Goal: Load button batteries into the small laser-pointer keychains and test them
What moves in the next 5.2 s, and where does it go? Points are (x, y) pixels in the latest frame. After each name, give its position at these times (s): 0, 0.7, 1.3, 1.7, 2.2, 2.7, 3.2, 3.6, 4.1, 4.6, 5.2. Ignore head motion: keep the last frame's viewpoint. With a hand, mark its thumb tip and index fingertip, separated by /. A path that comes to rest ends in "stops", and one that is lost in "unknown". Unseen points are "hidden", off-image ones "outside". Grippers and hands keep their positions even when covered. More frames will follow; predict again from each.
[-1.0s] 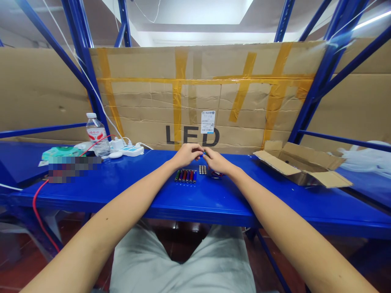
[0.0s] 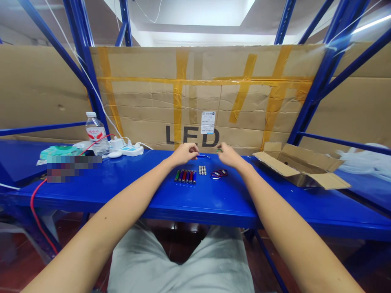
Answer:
blue laser pointer body: (201, 155) (201, 155) (201, 155) (201, 155) (201, 155) (201, 155) (200, 155) (200, 157) (203, 148) (204, 147) (201, 152)
green carabiner clip: (219, 147) (232, 170) (228, 171) (228, 172) (228, 172) (228, 172) (228, 172) (228, 172) (228, 172) (228, 172) hidden
left hand: (199, 154)/(199, 154) (183, 164)/(183, 165) (183, 165)/(183, 166) (182, 166)/(183, 166) (178, 168)/(179, 169) (180, 170)/(179, 170) (199, 156)/(201, 150) (198, 158)/(200, 158) (201, 152)/(204, 151) (197, 153)/(201, 153) (203, 157)/(201, 158)
right hand: (218, 153)/(216, 149) (233, 171)/(233, 171) (233, 172)/(230, 172) (233, 171)/(230, 171) (232, 167)/(229, 167) (230, 168)/(227, 168) (217, 160)/(214, 160) (214, 160)/(211, 159) (201, 154)/(197, 152) (202, 154)/(203, 157) (204, 156)/(206, 161)

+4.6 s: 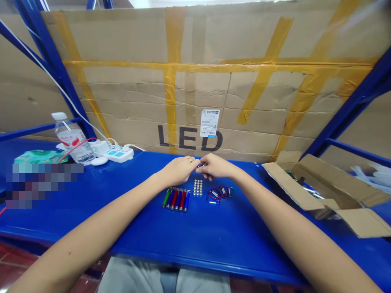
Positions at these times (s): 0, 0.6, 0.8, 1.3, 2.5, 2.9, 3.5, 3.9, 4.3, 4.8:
blue laser pointer body: (199, 166) (194, 173) (191, 173) hidden (193, 170) (195, 172) (191, 169) (175, 178) (155, 189) (154, 201)
blue carabiner clip: hidden (207, 174) (206, 174) (216, 170) (210, 175) (211, 175) (212, 174) (216, 171) stops
silver end cap: hidden (198, 174) (197, 175) (209, 171) (204, 176) (205, 177) (204, 175) (208, 173) stops
left hand: (192, 167)/(198, 166) (198, 175)/(196, 175) (197, 174)/(197, 173) (196, 173)/(199, 176) (198, 171)/(198, 172) (200, 176)/(200, 176) (198, 172)/(198, 172) (167, 176)/(169, 175) (165, 181)/(167, 179) (161, 188)/(163, 188)
right hand: (197, 171)/(199, 173) (200, 175)/(202, 179) (199, 175)/(200, 179) (209, 170)/(208, 173) (203, 175)/(203, 178) (204, 175)/(204, 179) (205, 173)/(205, 177) (209, 171)/(209, 176) (209, 171)/(211, 177) (209, 172)/(212, 179)

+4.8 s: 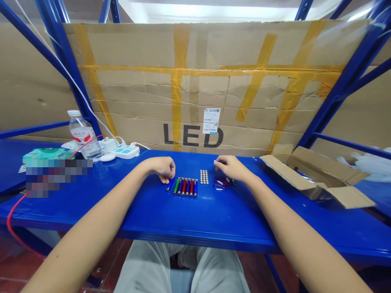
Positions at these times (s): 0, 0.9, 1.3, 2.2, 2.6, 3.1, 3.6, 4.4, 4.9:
blue carabiner clip: (222, 162) (217, 163) hidden hidden (227, 158) (240, 168) (244, 182) (240, 182) (239, 183)
silver end cap: (215, 162) (211, 163) (205, 166) (204, 166) hidden hidden hidden (177, 170) (175, 176)
left hand: (171, 179)/(173, 179) (190, 161)/(192, 157) (204, 169)/(206, 168) (204, 167)/(204, 167) (190, 157)/(192, 156) (181, 162)/(182, 164) (180, 162)/(180, 163) (175, 169)/(176, 172) (174, 175)/(174, 178)
right hand: (215, 162)/(217, 169) (209, 164)/(210, 168) (203, 170)/(207, 175) (206, 167)/(206, 169) (229, 163)/(223, 162) (246, 173)/(238, 169) (247, 180)/(244, 180) (244, 181)/(243, 182) (244, 169)/(242, 170)

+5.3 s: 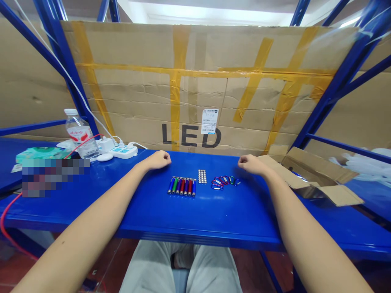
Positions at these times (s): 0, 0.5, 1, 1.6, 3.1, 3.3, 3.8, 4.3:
blue laser pointer body: (194, 188) (194, 188) (194, 188) (194, 188) (206, 196) (213, 174) (217, 163) (217, 164)
left hand: (170, 163)/(169, 166) (169, 164)/(169, 165) (169, 164)/(170, 165) (174, 161)/(173, 163) (193, 165)/(194, 167) (195, 166)/(197, 169) (201, 178)/(202, 181) (199, 169)/(207, 171)
right hand: (241, 167)/(239, 168) (238, 170)/(236, 170) (237, 170)/(235, 170) (236, 163)/(236, 165) (213, 200)/(211, 195) (218, 184)/(211, 178) (220, 168)/(215, 162) (220, 168)/(214, 163)

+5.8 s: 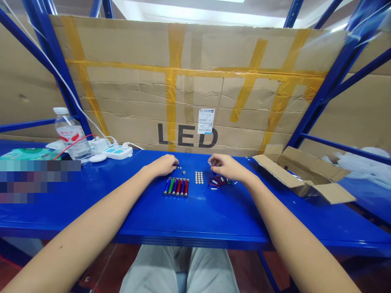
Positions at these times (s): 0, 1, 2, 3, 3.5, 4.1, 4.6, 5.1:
blue laser pointer body: (212, 164) (203, 165) stops
silver button battery: (178, 168) (178, 164) (200, 162) hidden hidden hidden hidden hidden
silver button battery: (181, 168) (181, 168) hidden (180, 168) (185, 158) hidden hidden hidden
silver button battery: (179, 168) (179, 168) hidden hidden hidden hidden (179, 168) (201, 163)
left hand: (175, 166)/(179, 166) (177, 162)/(177, 163) (199, 163)/(204, 162) (178, 167)/(179, 168) (185, 161)/(187, 160) (185, 160)/(190, 161) (178, 167)/(178, 169) (200, 165)/(203, 165)
right hand: (213, 169)/(209, 165) (203, 162)/(203, 161) (201, 169)/(203, 170) (203, 169)/(198, 168) (202, 169)/(198, 168) (201, 170)/(198, 169) (200, 170)/(197, 170) (201, 170)/(200, 172)

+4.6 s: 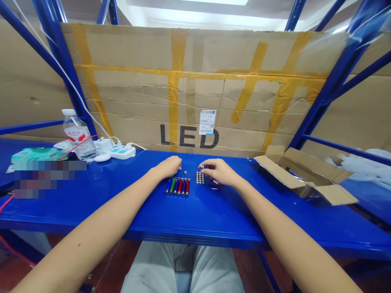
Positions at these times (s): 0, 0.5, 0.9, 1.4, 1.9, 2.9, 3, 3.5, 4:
silver end cap: (185, 172) (185, 172) (185, 172) (186, 168) (198, 163) stops
silver button battery: (180, 168) (202, 163) hidden hidden hidden hidden hidden hidden hidden
left hand: (180, 167)/(179, 169) (201, 165)/(204, 165) (189, 164)/(192, 166) (187, 169)/(189, 172) (197, 165)/(198, 165) stops

